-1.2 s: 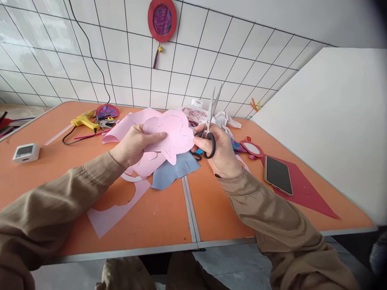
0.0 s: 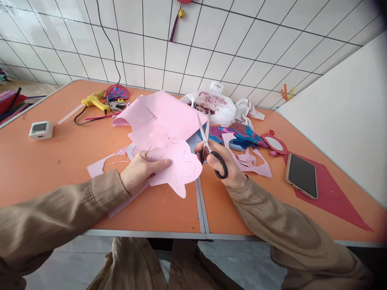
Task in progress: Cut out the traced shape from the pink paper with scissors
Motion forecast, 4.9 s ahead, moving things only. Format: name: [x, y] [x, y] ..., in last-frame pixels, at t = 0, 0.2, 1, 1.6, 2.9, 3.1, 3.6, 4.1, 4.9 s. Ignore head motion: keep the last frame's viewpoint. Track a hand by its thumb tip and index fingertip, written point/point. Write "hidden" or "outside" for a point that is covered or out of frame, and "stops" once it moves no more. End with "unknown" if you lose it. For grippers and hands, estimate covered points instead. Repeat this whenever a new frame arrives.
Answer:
pink paper cutout with traced outline: [177, 165] [177, 165] [178, 176] [177, 177] stops
black-handled scissors: [206, 145] [203, 150] [205, 163] stops
left hand: [175, 161]/[173, 160] [174, 161]/[172, 161] [177, 169]/[175, 167] [177, 171]/[174, 169] [175, 169]/[175, 167] [175, 170]/[175, 167] [176, 170]/[176, 166] [176, 171]/[176, 166] [177, 171]/[174, 171]
right hand: [204, 154]/[198, 152] [204, 160]/[195, 161] [208, 171]/[197, 171] [207, 176]/[197, 174] [202, 179]/[197, 174] [202, 179]/[196, 173] [199, 180]/[196, 173] [199, 181]/[196, 174] [208, 179]/[199, 175]

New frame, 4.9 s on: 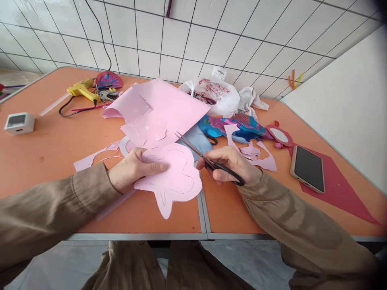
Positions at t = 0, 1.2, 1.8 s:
pink paper cutout with traced outline: [172, 175] [174, 184] [168, 147]
black-handled scissors: [207, 160] [196, 147] [202, 141]
left hand: [174, 167]/[171, 167] [177, 179]/[174, 178] [166, 147]/[166, 146]
right hand: [211, 176]/[199, 171] [178, 169]/[184, 154] [183, 160]/[189, 143]

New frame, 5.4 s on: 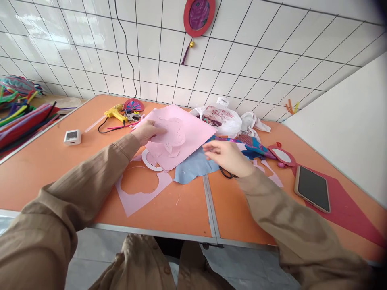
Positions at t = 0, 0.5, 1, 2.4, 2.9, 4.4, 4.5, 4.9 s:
pink paper cutout with traced outline: hidden [169, 129] [180, 122] [194, 128] [195, 126] [196, 125] [193, 125] [186, 137]
black-handled scissors: [225, 170] [225, 170] [225, 170] [223, 157] [243, 157] [235, 100] [232, 101] [228, 104]
right hand: [206, 153]/[201, 150] [174, 144]/[175, 140] [179, 142]/[178, 142] [228, 163]/[225, 157] [241, 162]/[235, 151] [211, 122]/[217, 118] [210, 125]/[215, 122] [209, 125]/[211, 121]

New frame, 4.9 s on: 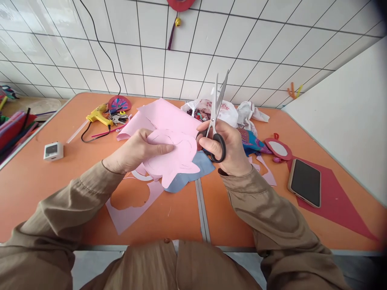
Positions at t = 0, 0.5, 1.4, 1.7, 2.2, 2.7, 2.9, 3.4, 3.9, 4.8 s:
pink paper cutout with traced outline: [171, 154] [170, 142] [170, 144] [170, 146] [173, 156] [174, 161] [173, 160] [171, 165] [169, 166] [173, 168]
black-handled scissors: [213, 126] [200, 144] [208, 132] [207, 129] [212, 126] [211, 131] [208, 137] [209, 152] [208, 156] [207, 135]
left hand: [177, 147]/[174, 147] [169, 130]/[167, 132] [170, 132]/[164, 139] [174, 136]/[170, 137] [177, 146]/[176, 145] [180, 152]/[176, 155] [180, 151]/[175, 155] [180, 159]/[173, 164] [177, 159]/[174, 164] [181, 160]/[175, 166]
right hand: [195, 140]/[199, 133] [186, 157]/[190, 153] [208, 149]/[196, 143] [193, 147]/[193, 133] [200, 141]/[198, 132] [204, 148]/[197, 139] [210, 156]/[197, 149] [218, 169]/[200, 163] [217, 174]/[201, 166] [193, 151]/[196, 138]

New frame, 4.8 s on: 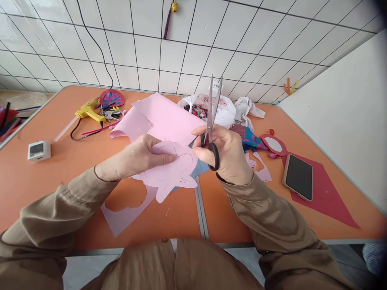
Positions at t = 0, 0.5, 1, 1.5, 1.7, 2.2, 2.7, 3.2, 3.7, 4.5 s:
pink paper cutout with traced outline: [171, 168] [170, 161] [157, 155] [156, 156] [157, 155] [156, 155] [157, 156] [156, 156] stops
black-handled scissors: [209, 132] [209, 131] [203, 149] [202, 154] stops
left hand: [180, 159]/[173, 165] [179, 155]/[174, 161] [165, 146]/[162, 151] [163, 148]/[160, 152] [162, 146]/[161, 151] [162, 146]/[161, 151] [162, 147]/[159, 152] stops
right hand: [192, 149]/[195, 136] [192, 148]/[193, 136] [206, 163]/[190, 156] [203, 171]/[190, 162] [204, 173]/[191, 163] [204, 174]/[192, 164] [203, 175]/[192, 164] [204, 175]/[192, 164] [204, 177]/[192, 165] [204, 179]/[192, 165]

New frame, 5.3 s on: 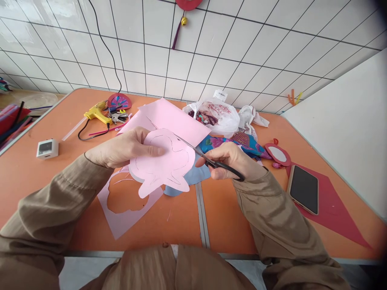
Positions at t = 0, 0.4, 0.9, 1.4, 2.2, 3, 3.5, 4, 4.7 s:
pink paper cutout with traced outline: [163, 161] [168, 161] [169, 162] [169, 162] [169, 163] [170, 162] [172, 169] [176, 153] [181, 143]
black-handled scissors: [207, 160] [208, 157] [208, 157] [207, 157] [207, 157] [207, 143] [200, 150] [211, 139] [217, 134]
left hand: [170, 152]/[170, 157] [172, 155]/[173, 159] [172, 158]/[169, 162] [172, 158]/[170, 162] [171, 159]/[167, 164] [172, 157]/[173, 160] [176, 164]/[172, 168] [147, 107]/[166, 146] [144, 105]/[165, 148]
right hand: [207, 178]/[197, 168] [210, 175]/[198, 167] [211, 174]/[198, 166] [208, 176]/[196, 166] [207, 173]/[197, 166] [205, 153]/[193, 150] [187, 165]/[184, 153] [194, 152]/[193, 142] [199, 146]/[199, 135]

